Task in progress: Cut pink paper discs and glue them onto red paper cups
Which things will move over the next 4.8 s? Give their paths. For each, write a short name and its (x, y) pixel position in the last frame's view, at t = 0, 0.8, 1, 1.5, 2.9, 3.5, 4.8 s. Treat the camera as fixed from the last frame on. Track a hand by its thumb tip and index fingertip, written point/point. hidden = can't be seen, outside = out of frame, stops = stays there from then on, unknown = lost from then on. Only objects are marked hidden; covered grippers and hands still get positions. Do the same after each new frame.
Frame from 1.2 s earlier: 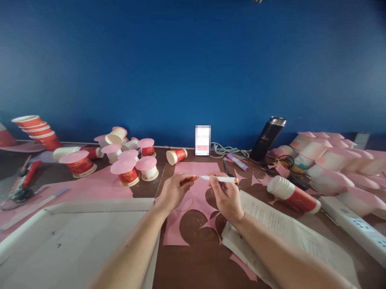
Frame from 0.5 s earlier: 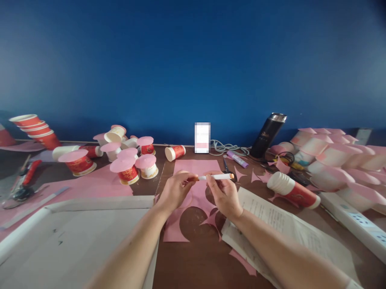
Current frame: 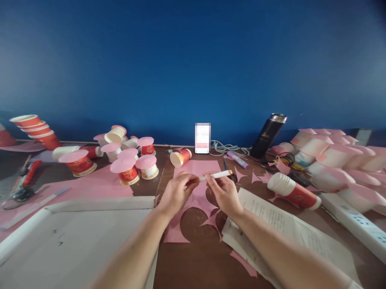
white marker with orange cap: (216, 176) (215, 176) (215, 176) (223, 169) (229, 167) (243, 161) (240, 168)
red paper cup: (181, 157) (181, 157) (181, 157) (183, 157) (212, 168) (192, 164) (184, 162)
black-handled scissors: (228, 168) (228, 168) (228, 168) (228, 168) (228, 168) (228, 168) (235, 173)
left hand: (197, 183)/(199, 181) (196, 184)/(200, 183) (197, 184)/(201, 183) (186, 172)/(186, 166) (204, 183)/(204, 179) (189, 175)/(189, 172) (184, 173)/(183, 171)
right hand: (207, 175)/(206, 184) (205, 177)/(206, 187) (204, 177)/(206, 186) (222, 166)/(219, 172) (216, 169)/(215, 163) (232, 170)/(234, 161) (238, 181)/(236, 176)

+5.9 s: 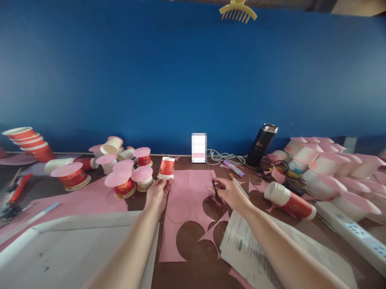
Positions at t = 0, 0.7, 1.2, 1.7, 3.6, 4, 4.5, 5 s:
black-handled scissors: (214, 186) (198, 193) (202, 190) (202, 192) (201, 199) (197, 205) (195, 206) (191, 203)
pink paper sheet with cut-outs: (188, 202) (188, 202) (190, 199) (190, 202) hidden (161, 170) (167, 172) (170, 174)
left hand: (167, 179)/(166, 176) (171, 188)/(168, 183) (184, 192)/(179, 190) (178, 194)/(175, 189) unknown
right hand: (210, 188)/(210, 180) (205, 201)/(199, 188) (208, 197)/(202, 187) (210, 197)/(202, 188) (195, 201)/(195, 192) (193, 211)/(193, 201) (192, 209)/(192, 200) (190, 204)/(189, 201)

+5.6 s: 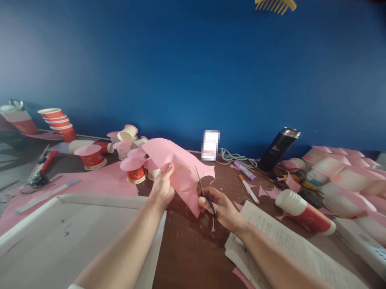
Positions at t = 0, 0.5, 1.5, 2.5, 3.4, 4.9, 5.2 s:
pink paper sheet with cut-outs: (180, 169) (180, 168) (182, 170) (182, 171) (185, 173) (185, 177) (186, 178)
left hand: (176, 164)/(176, 163) (180, 164)/(178, 165) (177, 164)/(174, 162) (179, 166)/(177, 163) (182, 167)/(181, 161) (184, 170)/(181, 165) (185, 171)/(184, 166)

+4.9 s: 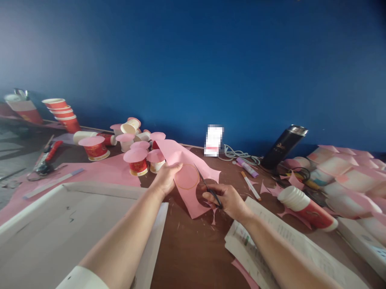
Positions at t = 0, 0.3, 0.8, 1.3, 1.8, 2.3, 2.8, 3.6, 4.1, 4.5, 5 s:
pink paper sheet with cut-outs: (187, 170) (188, 171) (189, 172) (189, 173) (196, 171) stops
left hand: (186, 163)/(184, 159) (188, 164)/(187, 159) (187, 165)/(187, 160) (187, 165)/(187, 159) (196, 167)/(196, 163) (196, 171)/(191, 165) stops
right hand: (204, 193)/(201, 190) (205, 192)/(201, 193) (206, 191)/(201, 193) (205, 193)/(200, 190) (206, 185)/(201, 185) stops

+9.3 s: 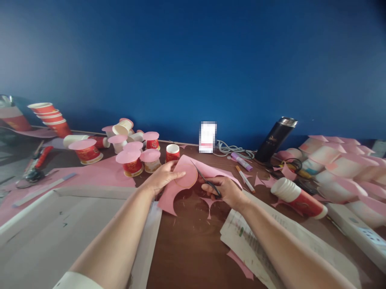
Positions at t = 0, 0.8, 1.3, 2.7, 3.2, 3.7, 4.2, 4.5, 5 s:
pink paper sheet with cut-outs: (191, 173) (202, 158) (194, 163) (184, 164) (185, 163) (189, 164) (192, 165) stops
left hand: (186, 170)/(185, 160) (189, 163)/(202, 171) (188, 166)/(189, 178) (184, 162)/(183, 173) (186, 164)/(186, 176) (191, 166)/(191, 177) (191, 167)/(191, 175) (192, 168)/(191, 175) (192, 168)/(192, 172)
right hand: (201, 185)/(199, 183) (202, 177)/(197, 176) (195, 183)/(190, 181) (197, 192)/(193, 191) (200, 191)/(195, 183) (200, 183)/(195, 186) stops

